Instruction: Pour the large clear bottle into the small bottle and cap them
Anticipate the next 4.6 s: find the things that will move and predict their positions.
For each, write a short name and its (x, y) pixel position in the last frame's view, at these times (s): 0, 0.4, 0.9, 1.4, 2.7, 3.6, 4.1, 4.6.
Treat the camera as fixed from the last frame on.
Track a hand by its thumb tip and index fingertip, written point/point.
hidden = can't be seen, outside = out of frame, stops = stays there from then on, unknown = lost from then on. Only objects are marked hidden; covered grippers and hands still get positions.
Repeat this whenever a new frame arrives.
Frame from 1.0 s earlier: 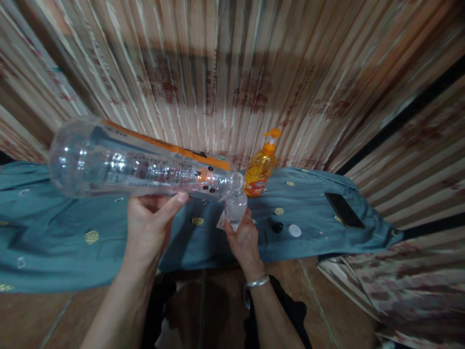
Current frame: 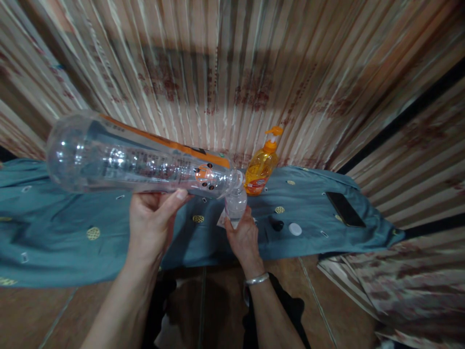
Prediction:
left hand: (194, 189)/(181, 191) (193, 188)/(178, 192) (194, 188)/(174, 179) (194, 188)/(171, 177) (192, 189)/(176, 184) (190, 188)/(175, 183) (192, 189)/(176, 186) (193, 189)/(176, 182)

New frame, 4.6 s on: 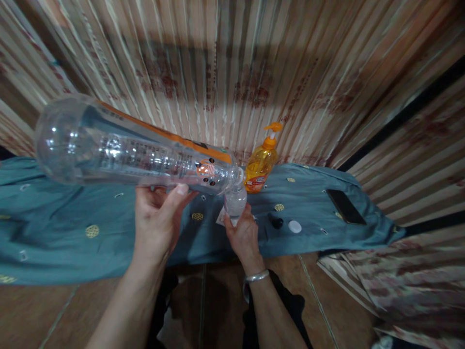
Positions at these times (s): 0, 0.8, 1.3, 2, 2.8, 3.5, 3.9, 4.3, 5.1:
left hand: (194, 185)/(176, 178) (193, 185)/(175, 178) (194, 184)/(177, 178) (190, 185)/(174, 182) (190, 186)/(178, 186) (190, 185)/(180, 187) (189, 186)/(177, 189) (191, 185)/(174, 181) (189, 185)/(173, 178)

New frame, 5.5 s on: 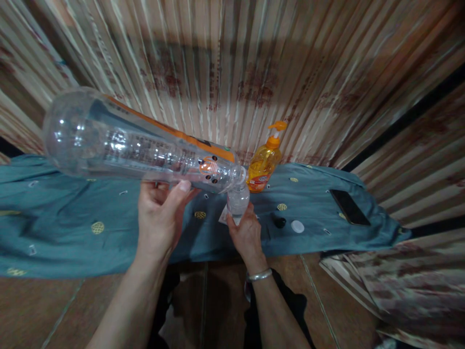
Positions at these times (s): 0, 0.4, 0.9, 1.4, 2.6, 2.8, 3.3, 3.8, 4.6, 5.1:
large clear bottle with orange label: (145, 148) (146, 146) (148, 145) (148, 144) (147, 143) (147, 142) (147, 138) (146, 135) (145, 133) (144, 130)

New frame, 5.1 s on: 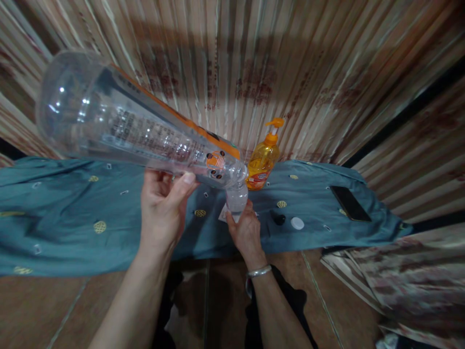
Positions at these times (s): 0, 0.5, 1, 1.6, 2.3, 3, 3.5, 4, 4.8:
large clear bottle with orange label: (143, 128) (143, 127) (144, 125) (144, 124) (145, 120) (144, 118) (143, 116) (143, 115) (141, 109)
left hand: (196, 175)/(177, 164) (196, 174)/(177, 162) (198, 175)/(179, 161) (201, 176)/(180, 161) (201, 175)/(182, 159) (201, 175)/(181, 159) (201, 175)/(182, 158) (200, 173)/(183, 155) (198, 171)/(181, 153)

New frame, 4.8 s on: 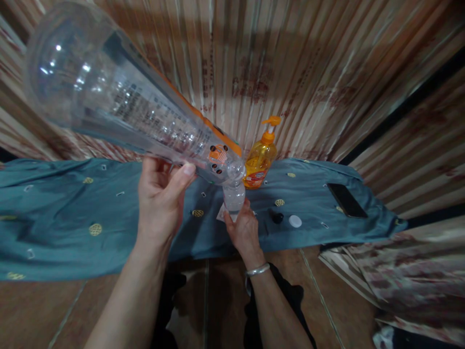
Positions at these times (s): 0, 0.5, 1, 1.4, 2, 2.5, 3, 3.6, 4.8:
large clear bottle with orange label: (138, 103) (139, 98) (140, 95) (140, 92) (141, 92) (140, 92) (143, 95) (142, 117) (173, 180)
left hand: (198, 168)/(180, 150) (201, 168)/(181, 151) (204, 170)/(182, 150) (203, 168)/(183, 149) (205, 169)/(183, 150) (207, 167)/(185, 149) (204, 164)/(181, 147) (196, 164)/(177, 159) (153, 191)/(173, 187)

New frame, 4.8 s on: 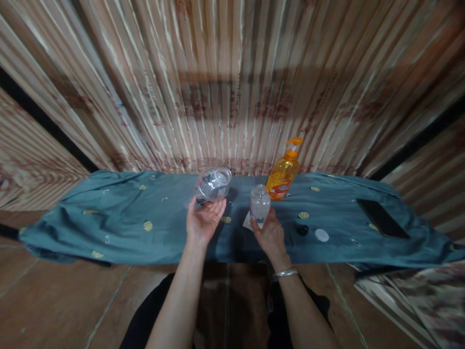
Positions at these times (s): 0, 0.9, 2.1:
large clear bottle with orange label: (211, 189) (200, 196) (199, 190)
left hand: (197, 197)/(209, 194) (195, 204)/(210, 197) (268, 219)/(256, 198)
right hand: (255, 218)/(267, 209) (254, 218)/(268, 210) (272, 218)/(267, 204)

